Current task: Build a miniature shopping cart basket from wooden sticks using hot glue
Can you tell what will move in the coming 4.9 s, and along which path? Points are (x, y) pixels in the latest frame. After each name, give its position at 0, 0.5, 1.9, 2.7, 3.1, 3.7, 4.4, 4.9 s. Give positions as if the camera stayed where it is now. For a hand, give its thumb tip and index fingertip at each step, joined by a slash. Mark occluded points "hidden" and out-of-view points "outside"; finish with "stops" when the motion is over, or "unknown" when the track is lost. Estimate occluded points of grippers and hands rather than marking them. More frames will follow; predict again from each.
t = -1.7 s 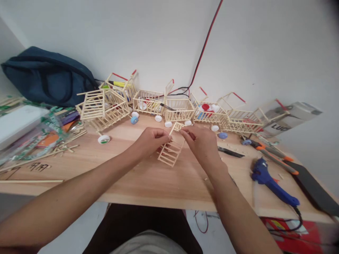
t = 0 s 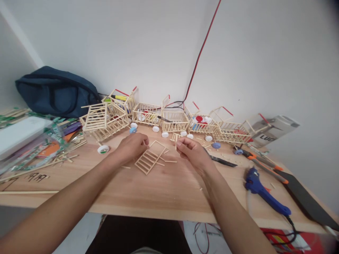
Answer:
ladder-like wooden stick frame: (150, 157) (158, 162) stops
short wooden stick: (176, 144) (173, 143) (166, 148) (164, 153) (167, 147) (166, 145) (165, 143) (149, 125)
left hand: (148, 146)/(149, 148) (148, 132)/(155, 132) (169, 144)/(165, 146) (166, 153)/(163, 154) (167, 149)/(166, 150) (168, 152)/(166, 153) (164, 140)/(164, 148) (154, 128)/(156, 128)
right hand: (176, 142)/(176, 147) (174, 142)/(175, 145) (166, 149)/(171, 151) (168, 155)/(170, 162) (171, 151)/(177, 158) (166, 150)/(172, 162) (182, 143)/(182, 154) (282, 177)/(275, 183)

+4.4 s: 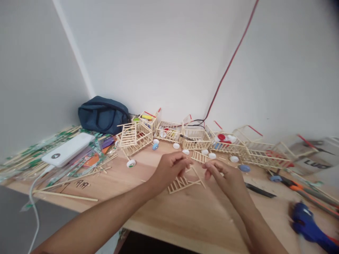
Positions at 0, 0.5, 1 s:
short wooden stick: (191, 163) (175, 144) (185, 153)
left hand: (190, 160)/(190, 168) (180, 148)/(181, 147) (188, 156)/(185, 158)
right hand: (207, 163)/(208, 175) outside (328, 246)/(328, 234)

